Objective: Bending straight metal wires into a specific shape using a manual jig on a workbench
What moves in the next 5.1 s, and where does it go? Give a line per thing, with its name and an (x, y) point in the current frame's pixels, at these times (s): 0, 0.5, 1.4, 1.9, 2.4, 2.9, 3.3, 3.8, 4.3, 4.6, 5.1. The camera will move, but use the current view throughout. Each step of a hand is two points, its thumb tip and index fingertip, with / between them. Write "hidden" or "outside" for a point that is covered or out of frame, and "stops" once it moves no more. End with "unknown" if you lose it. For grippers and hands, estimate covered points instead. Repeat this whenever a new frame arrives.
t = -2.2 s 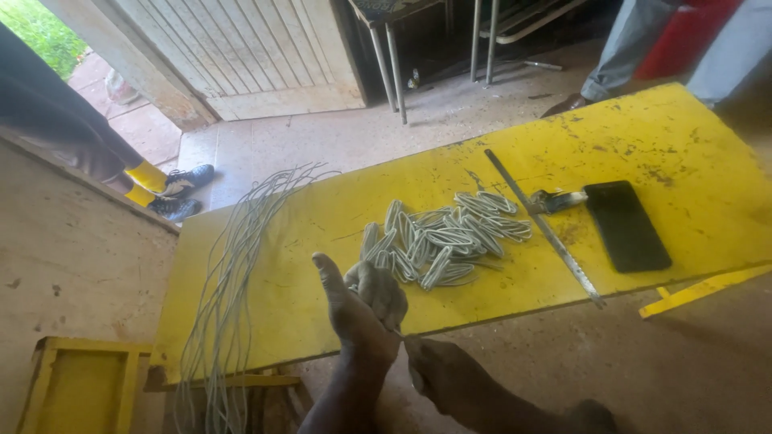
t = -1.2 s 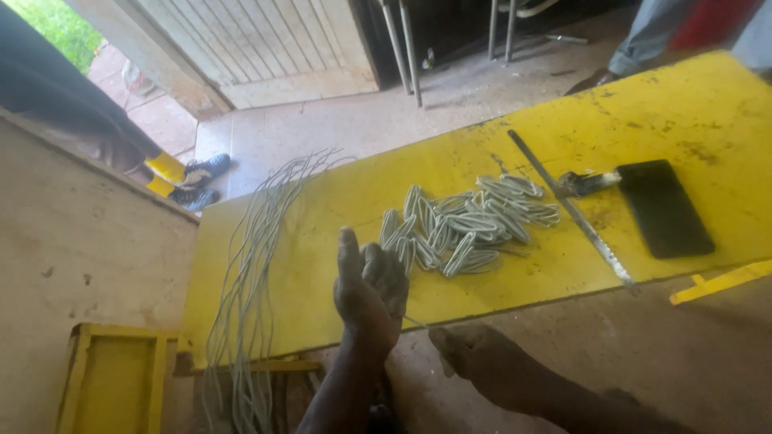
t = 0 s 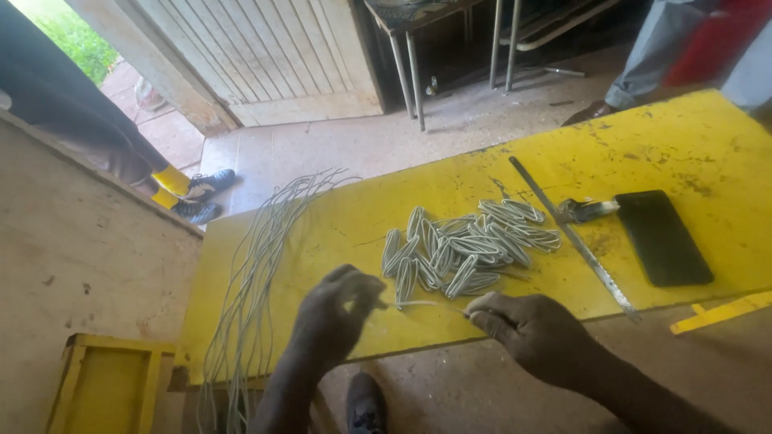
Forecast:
metal wire folded into loops: (392, 304) (406, 289) (351, 304) (366, 311) (400, 321) (409, 296) (394, 305) (396, 299) (375, 298) (371, 303) (377, 321)
left hand: (375, 288)/(382, 296) (407, 295)/(404, 305) (296, 260)/(362, 292) (296, 263)/(361, 307) (398, 303)/(403, 323) (394, 266)/(400, 321) (364, 271)/(399, 317) (375, 266)/(410, 301) (355, 264)/(381, 283) (366, 270)/(392, 274) (347, 267)/(371, 314)
right hand: (475, 318)/(466, 317) (501, 290)/(498, 296) (445, 341)/(472, 384) (437, 345)/(456, 387) (470, 327)/(512, 345) (482, 306)/(498, 332) (455, 348)/(462, 371) (463, 318)/(467, 352) (452, 331)/(463, 369) (448, 336)/(459, 374) (448, 315)/(469, 353)

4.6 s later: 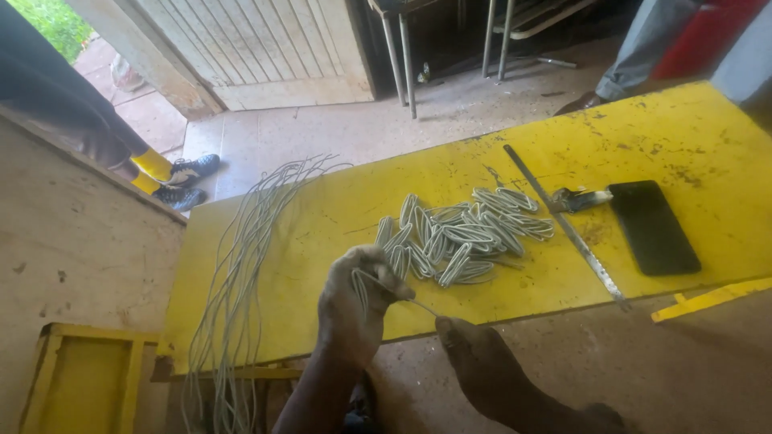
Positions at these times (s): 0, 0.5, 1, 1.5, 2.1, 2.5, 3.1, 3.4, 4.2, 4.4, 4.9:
metal wire folded into loops: (364, 289) (373, 306) (423, 302) (426, 277) (412, 304) (402, 297) (410, 299) (411, 300) (462, 311) (420, 267) (414, 250)
left hand: (360, 255)/(387, 259) (341, 252)/(366, 299) (428, 314)/(418, 334) (403, 263)/(429, 276) (389, 263)/(445, 285) (367, 254)/(406, 296) (389, 250)/(412, 294) (410, 256)/(411, 305) (464, 309)/(458, 337) (442, 271)/(438, 285) (365, 251)/(362, 238)
right hand: (442, 322)/(452, 359) (442, 301)/(462, 338) (467, 298)/(507, 323) (444, 312)/(447, 351) (449, 301)/(455, 342) (401, 375)/(430, 399) (416, 386)/(444, 394) (424, 388)/(455, 397) (463, 309)/(488, 328) (498, 267)/(498, 315) (484, 286)/(509, 324)

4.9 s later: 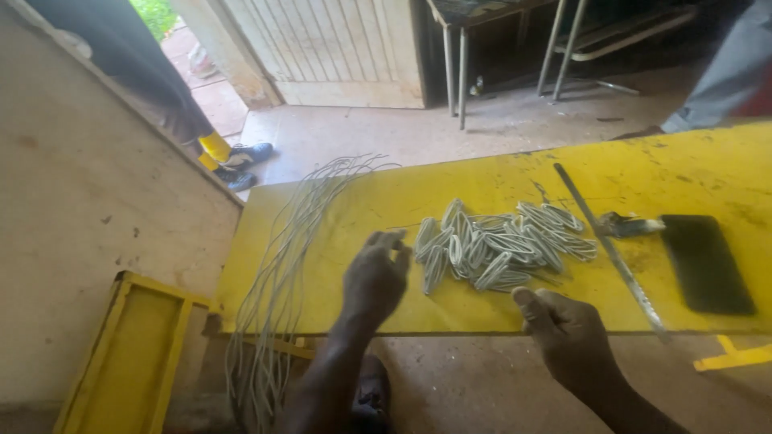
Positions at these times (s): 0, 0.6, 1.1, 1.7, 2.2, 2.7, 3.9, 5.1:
long grey metal wire: hidden (289, 246) (299, 238) (371, 253) (369, 267) (463, 286) (453, 275) (445, 312)
left hand: (407, 246)/(404, 234) (296, 253)/(306, 253) (303, 237)/(305, 239) (396, 232)/(394, 221) (412, 238)/(404, 253) (484, 298)/(471, 261) (429, 253)/(449, 275) (395, 242)/(445, 296)
right hand: (520, 296)/(541, 337) (518, 301)/(533, 343) (521, 299)/(537, 337) (521, 302)/(550, 332) (519, 331)/(533, 324) (570, 309)/(595, 328) (495, 316)/(490, 286) (452, 338)/(448, 350)

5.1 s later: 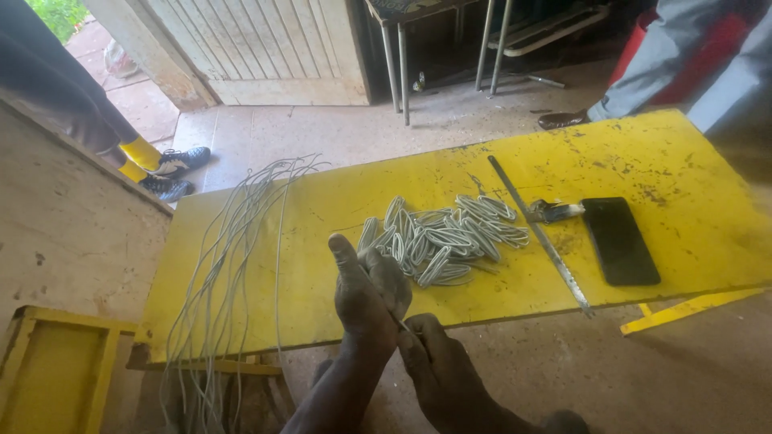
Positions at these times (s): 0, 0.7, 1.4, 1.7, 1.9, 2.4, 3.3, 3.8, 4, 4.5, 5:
long grey metal wire: (391, 311) (379, 292) (379, 253) (394, 262) (367, 282) (388, 294) (366, 305) (353, 301) (355, 291) (406, 293) (396, 266)
left hand: (333, 245)/(387, 296) (367, 311)/(382, 287) (370, 254)/(384, 256) (372, 256)/(405, 256) (345, 249)/(408, 280) (351, 250)/(394, 299) (328, 243)/(375, 302) (300, 239)/(350, 289) (328, 245)/(338, 277) (393, 299)/(390, 323) (378, 252)/(392, 249)
right hand: (400, 336)/(398, 348) (420, 315)/(420, 298) (443, 301)/(443, 334) (426, 313)/(433, 350) (422, 317)/(444, 348) (405, 334)/(412, 366) (393, 345)/(406, 389) (406, 344)/(415, 367) (436, 310)/(440, 324) (465, 290)/(464, 284) (453, 298)/(438, 300)

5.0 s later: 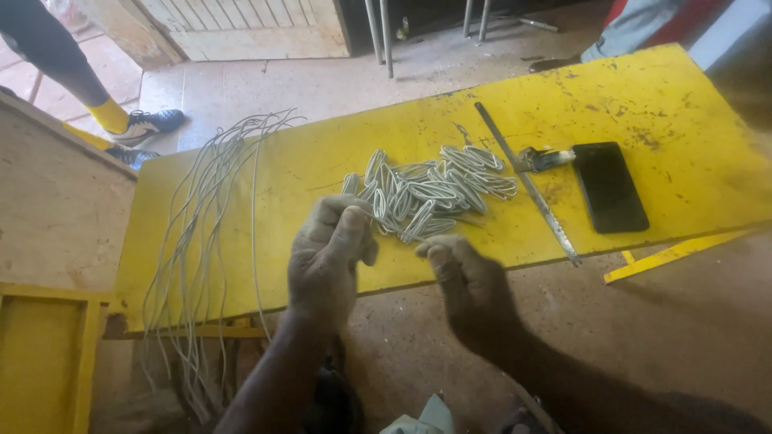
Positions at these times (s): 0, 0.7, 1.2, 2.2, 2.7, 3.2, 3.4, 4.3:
long grey metal wire: (376, 224) (355, 270) (273, 241) (338, 209) (322, 235) (325, 254) (337, 263) (393, 254)
left hand: (355, 209)/(371, 206) (316, 209)/(376, 251) (179, 194)/(265, 226) (319, 193)/(346, 202) (287, 192)/(350, 217) (261, 196)/(312, 244) (263, 195)/(318, 241) (393, 268)/(399, 263)
right hand: (437, 254)/(422, 258) (409, 274)/(398, 300) (376, 318)/(367, 343) (439, 239)/(432, 255) (410, 263)/(396, 270) (389, 299)/(371, 313) (385, 298)/(367, 313) (440, 240)/(458, 251)

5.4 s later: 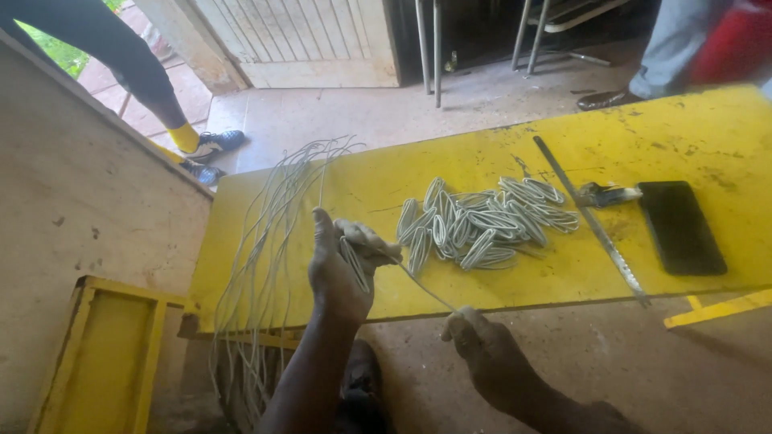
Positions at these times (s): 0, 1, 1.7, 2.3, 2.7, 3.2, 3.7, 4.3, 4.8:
long grey metal wire: (356, 263) (408, 257) (423, 248) (416, 284) (428, 281) (389, 267) (413, 268) (486, 309) (470, 291)
left hand: (319, 213)/(363, 239) (403, 265)/(409, 252) (415, 241)/(421, 266) (395, 234)/(454, 272) (402, 233)/(443, 285) (351, 220)/(393, 254) (392, 227)/(410, 272) (473, 267)/(497, 311) (513, 313)/(483, 290)
right hand: (456, 318)/(448, 346) (494, 267)/(503, 296) (493, 273)/(484, 296) (467, 284)/(467, 322) (440, 348)/(425, 352) (429, 394)/(412, 326) (423, 393)/(421, 374) (488, 286)/(491, 312) (501, 270)/(514, 296)

